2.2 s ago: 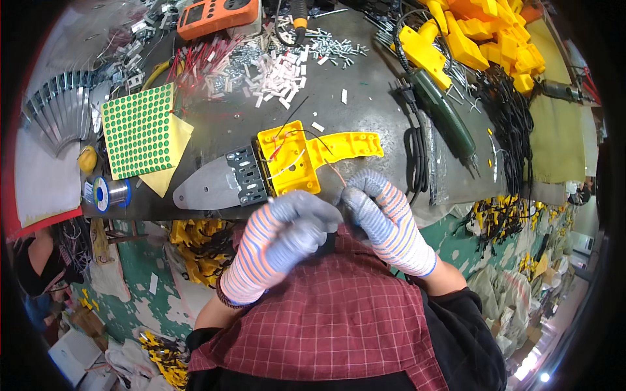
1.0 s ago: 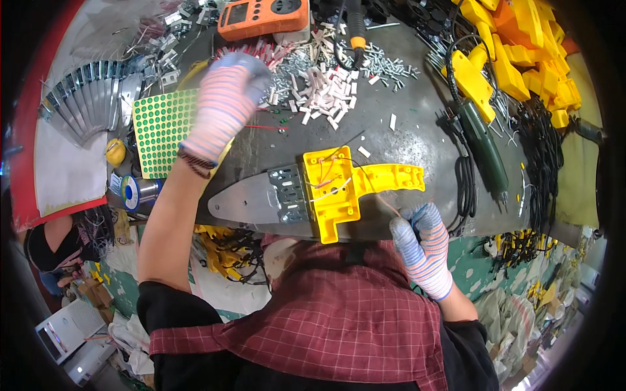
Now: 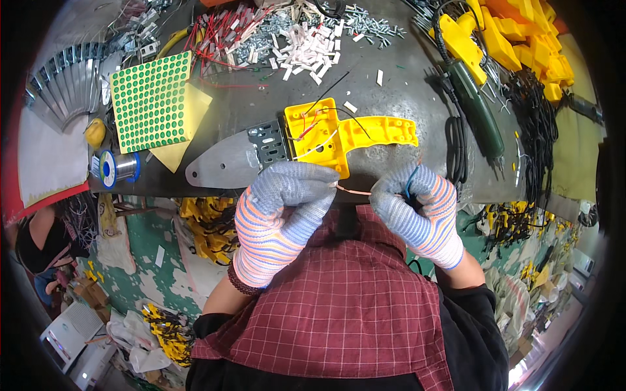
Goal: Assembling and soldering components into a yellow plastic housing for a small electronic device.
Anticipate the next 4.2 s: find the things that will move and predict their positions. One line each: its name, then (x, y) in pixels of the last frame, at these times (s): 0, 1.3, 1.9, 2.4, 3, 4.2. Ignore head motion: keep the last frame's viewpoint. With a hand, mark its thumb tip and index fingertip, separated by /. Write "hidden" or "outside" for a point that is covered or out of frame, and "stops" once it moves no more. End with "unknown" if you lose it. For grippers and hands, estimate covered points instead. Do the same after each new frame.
yellow housing with grey blade: (315, 137) (315, 137) (315, 137) (325, 145) (311, 120) (317, 129)
black power cord: (456, 152) (456, 150) (456, 143) (380, 65) (437, 145) (441, 144)
left hand: (329, 198)/(326, 190) (305, 200)/(300, 189) (318, 168)/(320, 153) (310, 144)/(306, 130) (316, 159)/(313, 142) (316, 153)/(310, 149)
right hand: (375, 202)/(380, 197) (371, 198)/(371, 185) (341, 166)/(351, 159) (354, 89)/(359, 73) (318, 152)/(335, 141) (356, 142)/(349, 139)

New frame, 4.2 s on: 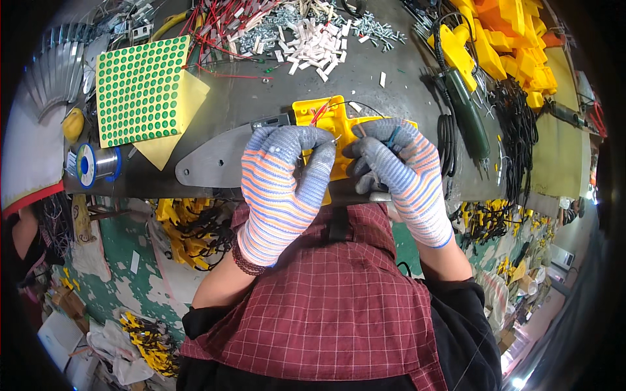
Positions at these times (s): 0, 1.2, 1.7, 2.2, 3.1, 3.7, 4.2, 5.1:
yellow housing with grey blade: (331, 125) (327, 118) (327, 116) (325, 118) (338, 144) (335, 137) (341, 155) (334, 133)
black power cord: (447, 145) (448, 143) (447, 131) (446, 134) (450, 140) (449, 144) (455, 141) (449, 132)
left hand: (325, 150)/(319, 146) (328, 156)/(328, 142) (326, 152)/(330, 141) (329, 163)/(335, 149) (318, 148)/(318, 138) (310, 149)/(315, 144) (354, 119)/(360, 103) (352, 79)/(355, 78)
right hand: (367, 140)/(356, 137) (350, 159)/(350, 137) (361, 174)/(350, 158) (357, 149)/(346, 154) (370, 162)/(362, 154) (366, 192)/(369, 166) (392, 175)/(401, 155) (354, 106)/(359, 94)

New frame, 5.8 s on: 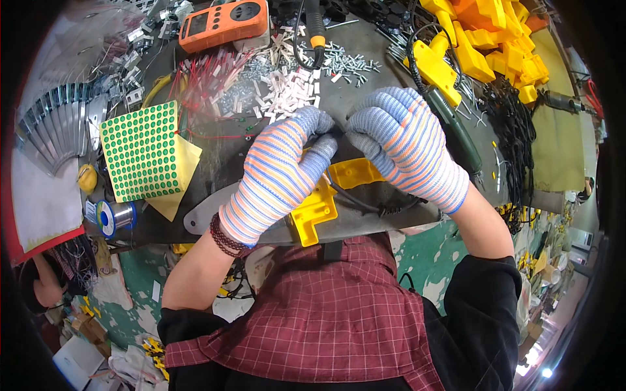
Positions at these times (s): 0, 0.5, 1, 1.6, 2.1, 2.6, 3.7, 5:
yellow housing with grey blade: (318, 200) (318, 200) (327, 209) (323, 208) (327, 210) (310, 202) stops
black power cord: (389, 209) (390, 211) (387, 211) (385, 214) (386, 211) (385, 210) (379, 212) (378, 216)
small white insulating sleeve: (358, 116) (358, 116) (358, 116) (358, 116) hidden hidden (358, 134) (335, 154)
left hand: (329, 146)/(326, 129) (333, 145)/(330, 136) (333, 158)/(333, 147) (335, 151)/(329, 139) (329, 150)/(333, 137) (322, 144)/(318, 138) (329, 156)/(329, 148) (328, 163)/(327, 159)
right hand: (366, 139)/(355, 124) (368, 129)/(370, 136) (361, 176)/(357, 161) (364, 168)/(358, 151) (351, 144)/(357, 140) (362, 118)/(365, 104) (361, 138)/(361, 127) (390, 137)/(390, 134)

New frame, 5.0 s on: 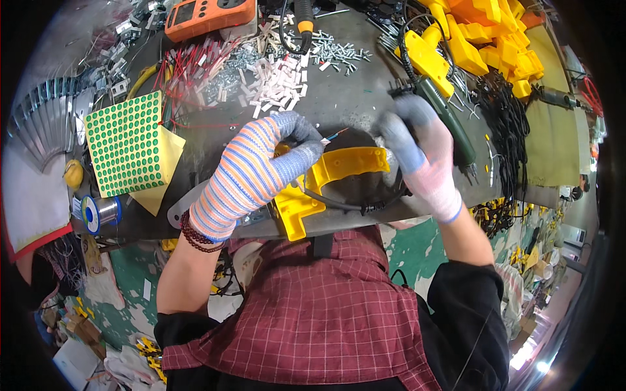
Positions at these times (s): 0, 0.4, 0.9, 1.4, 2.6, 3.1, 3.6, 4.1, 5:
yellow housing with grey blade: (298, 194) (303, 192) (307, 190) (301, 195) (294, 206) (293, 207) (296, 204) (290, 210) (289, 218)
black power cord: (372, 206) (421, 155) (440, 153) (442, 144) (398, 185) stops
small white insulating sleeve: hidden hidden (310, 180) (322, 160) hidden hidden hidden hidden (334, 207)
left hand: (318, 151)/(316, 147) (311, 148)/(311, 144) (304, 150)/(302, 143) (308, 143)/(306, 136) (279, 187)/(270, 172) (277, 182)/(270, 162) (284, 176)/(277, 163) (279, 175)/(274, 162) (280, 169)/(272, 157)
right hand: (383, 125)/(383, 122) (358, 212)/(356, 197) (383, 198)/(388, 184) (390, 181)/(393, 166) (304, 183)/(279, 155) (301, 166)/(290, 159) (306, 158)/(288, 147) (307, 155)/(287, 148) (301, 153)/(276, 144)

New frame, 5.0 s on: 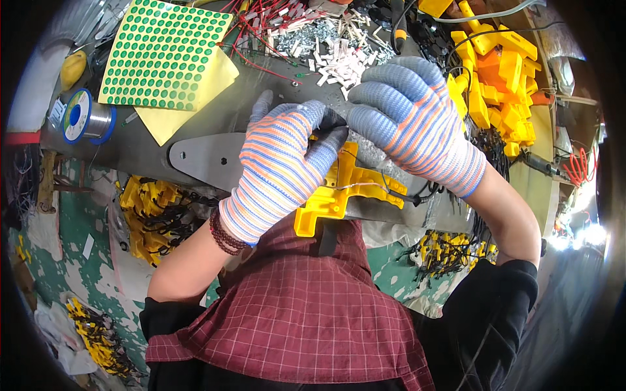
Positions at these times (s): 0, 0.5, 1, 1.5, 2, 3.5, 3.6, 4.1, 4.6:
strand of solder wire: hidden hidden hidden hidden hidden hidden hidden (113, 167) (201, 280)
left hand: (337, 139)/(330, 125) (339, 136)/(328, 128) (331, 139)/(331, 133) (344, 138)/(331, 131) (335, 134)/(326, 123) (191, 179)/(185, 171) (209, 208)/(212, 198) (133, 177)/(134, 173) (96, 218)/(103, 239)
right hand: (370, 130)/(356, 111) (378, 121)/(367, 104) (367, 134)/(355, 128) (373, 130)/(362, 113) (370, 128)/(358, 108) (219, 290)/(215, 277) (220, 306)/(214, 295) (225, 283)/(212, 263) (319, 322)/(299, 315)

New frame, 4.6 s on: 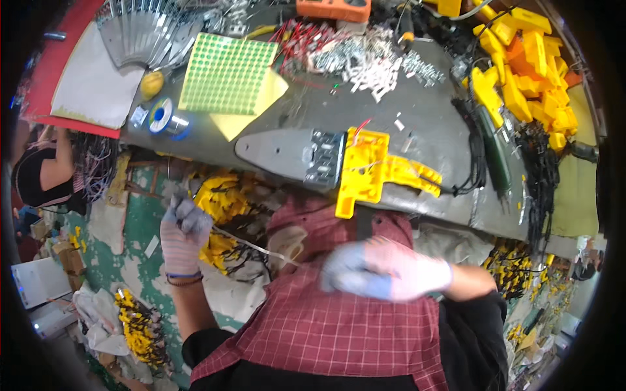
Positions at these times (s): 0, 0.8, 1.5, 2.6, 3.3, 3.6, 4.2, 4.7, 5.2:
soldering iron: (407, 33) (407, 33) (497, 119) (468, 139) (475, 141) (536, 139) (521, 155) (512, 151) (513, 153)
strand of solder wire: (249, 244) (301, 206) (356, 164) (376, 138) (379, 135) (338, 147) (410, 147) (415, 138) (416, 136)
left hand: (171, 195)/(173, 211) (324, 205)/(320, 196) (344, 167)/(332, 165) (365, 155)/(357, 150) (366, 154)/(361, 149) (333, 173)/(316, 165) (393, 168)/(393, 159) (403, 161)/(400, 153) (407, 158)/(402, 151)
right hand: (340, 286)/(325, 281) (421, 162)/(423, 152) (541, 160)/(542, 125) (491, 176)/(519, 143) (500, 176)/(525, 139) (586, 173)/(573, 137) (555, 173)/(556, 147) (541, 167)/(547, 142) (538, 174)/(545, 148)

